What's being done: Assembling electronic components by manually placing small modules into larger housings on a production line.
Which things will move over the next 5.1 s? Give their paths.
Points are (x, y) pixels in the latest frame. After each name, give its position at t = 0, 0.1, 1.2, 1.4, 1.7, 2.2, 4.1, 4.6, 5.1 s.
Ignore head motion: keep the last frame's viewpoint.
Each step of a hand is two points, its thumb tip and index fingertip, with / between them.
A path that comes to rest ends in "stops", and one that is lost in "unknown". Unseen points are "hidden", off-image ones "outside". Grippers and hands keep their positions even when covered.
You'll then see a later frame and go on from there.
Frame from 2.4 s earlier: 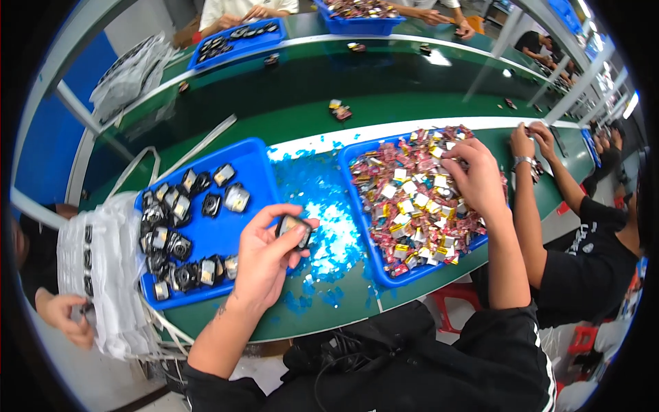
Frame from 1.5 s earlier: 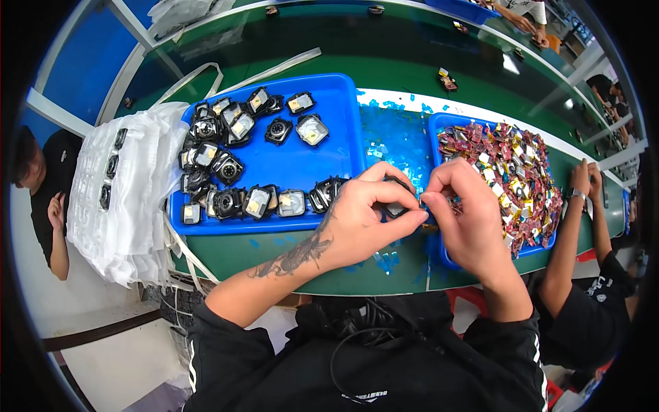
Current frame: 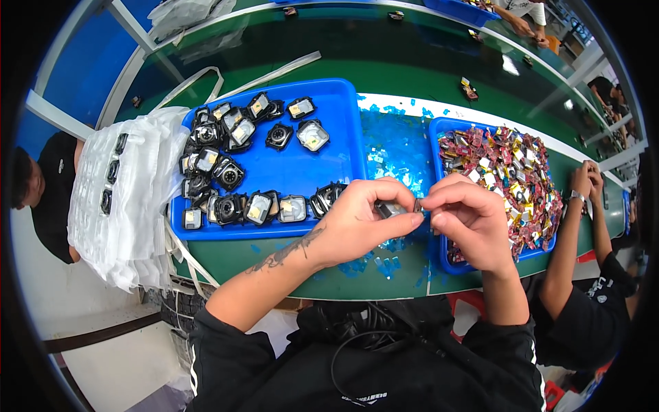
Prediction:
black watch housing: (389, 208) (392, 213) (417, 183) (420, 182) (423, 190) (424, 190) (415, 196) (418, 186) (421, 191)
red circuit board with battery: (422, 209) (423, 218) (421, 218) (454, 205) (419, 217) (426, 212) (421, 207) (420, 199) (415, 198)
left hand: (417, 226)/(415, 221) (417, 230)/(416, 224) (403, 197)/(404, 165) (401, 199)/(403, 168) (406, 209)/(410, 172) (408, 215)/(415, 177) (412, 215)/(419, 198) (410, 210)/(422, 178) (411, 211)/(416, 169)
right hand: (434, 216)/(424, 199) (434, 217)/(424, 198) (423, 212)/(419, 200) (445, 213)/(444, 200) (431, 210)/(429, 194) (427, 204)/(430, 195) (430, 218)/(439, 189) (423, 204)/(443, 173) (421, 201)/(443, 165)

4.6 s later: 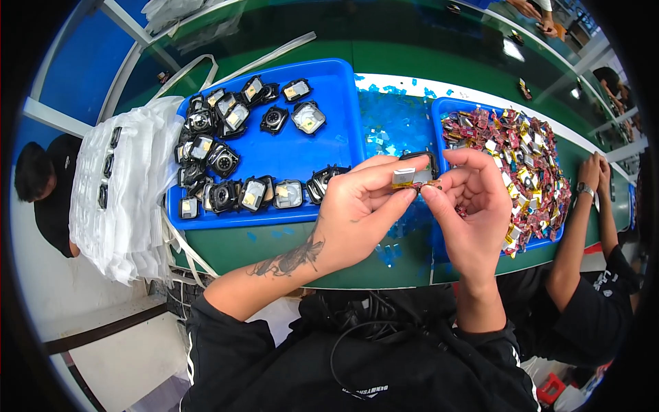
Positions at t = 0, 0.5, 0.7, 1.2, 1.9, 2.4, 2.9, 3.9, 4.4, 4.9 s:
black watch housing: (418, 168) (420, 173) (416, 171) (407, 173) (412, 56) (441, 53) stops
red circuit board with battery: (420, 182) (414, 181) (408, 177) (396, 179) (406, 51) (437, 48) stops
black watch housing: (308, 117) (308, 117) (308, 117) (308, 117) (319, 127) (315, 132) (363, 137) (380, 152) (395, 172) (391, 156)
red circuit board with battery: hidden hidden hidden hidden hidden hidden (538, 164) (414, 175) (427, 193) (416, 178)
left hand: (410, 194)/(423, 160) (412, 196)/(417, 151) (409, 189)/(410, 147) (408, 192)/(416, 151) (314, 140)/(316, 113) (315, 148)/(305, 117) (388, 161)/(377, 150) (410, 182)/(406, 179) (416, 193)/(428, 179) (385, 162)/(373, 107)
right hand: (425, 188)/(446, 155) (422, 185)/(445, 146) (417, 189)/(438, 149) (421, 187)/(439, 153) (413, 61)/(419, 52) (518, 96)/(518, 92) (540, 168)/(545, 162) (422, 175)/(428, 170) (441, 188)/(439, 173) (415, 177)/(418, 161)

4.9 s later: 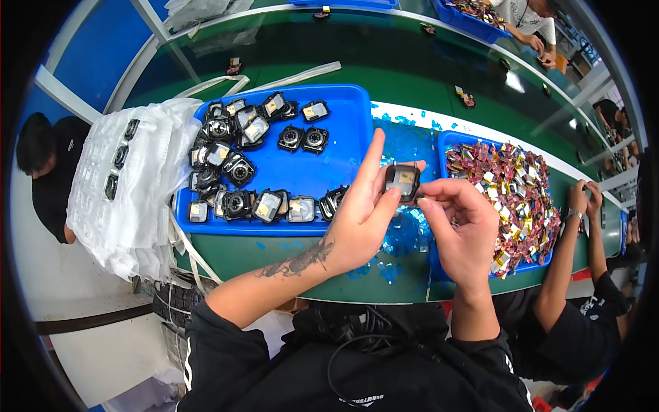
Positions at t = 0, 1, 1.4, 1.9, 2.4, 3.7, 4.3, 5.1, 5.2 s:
black watch housing: (403, 182) (434, 190) (432, 190) (436, 197) (428, 183) (425, 199) (426, 115) (465, 104) (465, 104)
red circuit board with battery: (422, 204) (436, 218) (433, 220) (437, 219) (433, 216) (439, 206) (417, 126) (464, 99) (464, 99)
black watch housing: (315, 140) (315, 140) (315, 140) (315, 140) (315, 140) (315, 140) (319, 138) (324, 135) (345, 149)
left hand: (396, 188)/(388, 136) (414, 207)/(424, 177) (412, 209)/(424, 178) (415, 214)/(426, 181) (410, 196)/(411, 152) (416, 217)/(426, 176) (343, 151)/(351, 115) (320, 135)/(325, 118) (346, 140)/(355, 131)
right hand: (421, 203)/(425, 189) (427, 206)/(434, 200) (424, 205)/(431, 198) (426, 205)/(443, 211) (438, 219)/(446, 205) (429, 213)/(454, 189) (432, 130)/(434, 95) (511, 139)/(512, 137) (510, 169)/(511, 163)

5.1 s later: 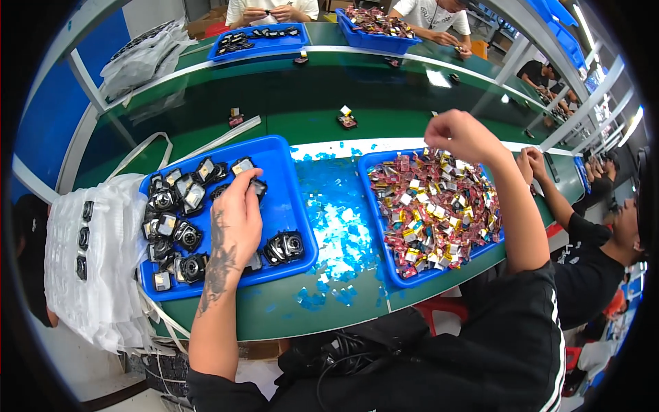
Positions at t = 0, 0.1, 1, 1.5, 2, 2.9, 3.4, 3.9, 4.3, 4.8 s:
black watch housing: (255, 188) (277, 198) (308, 202) (341, 228) (331, 222) (326, 219) (337, 226) (315, 216) (326, 216) (342, 229)
red circuit board with battery: hidden hidden (419, 197) (372, 249) (367, 251) (359, 244) (364, 261) (350, 233) (378, 220) (355, 239)
left hand: (253, 189)/(254, 172) (275, 190)/(281, 179) (330, 220)/(335, 204) (364, 255)/(364, 246) (359, 252)/(356, 242) (350, 243)/(347, 239) (356, 259)/(356, 251) (345, 234)/(343, 227) (333, 223)/(323, 187) (343, 241)/(332, 200)
right hand: (432, 142)/(433, 140) (438, 170)/(438, 164) (435, 203)/(433, 197) (382, 240)/(379, 236) (369, 235)/(373, 240) (368, 228)/(363, 232) (374, 243)/(374, 248) (375, 214)/(376, 207) (387, 211)/(384, 200) (356, 241)/(355, 235)

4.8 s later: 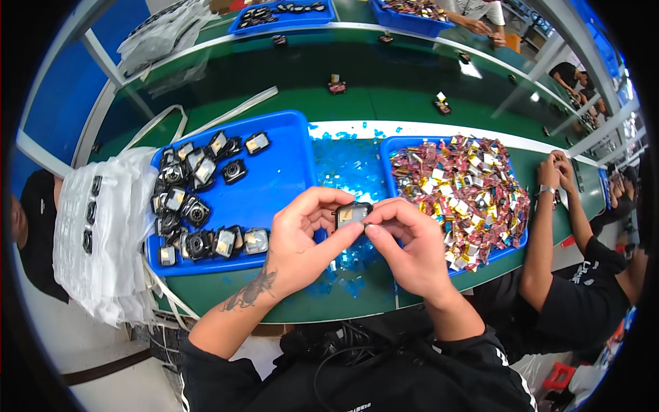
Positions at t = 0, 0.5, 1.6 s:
black watch housing: (353, 215) (371, 207) (380, 219)
red circuit board with battery: (369, 227) (368, 230) (380, 239)
left hand: (355, 228)/(347, 182) (360, 221)/(370, 199) (364, 233)/(378, 205)
right hand: (369, 229)/(369, 222) (374, 234)/(378, 224) (386, 219)/(402, 219)

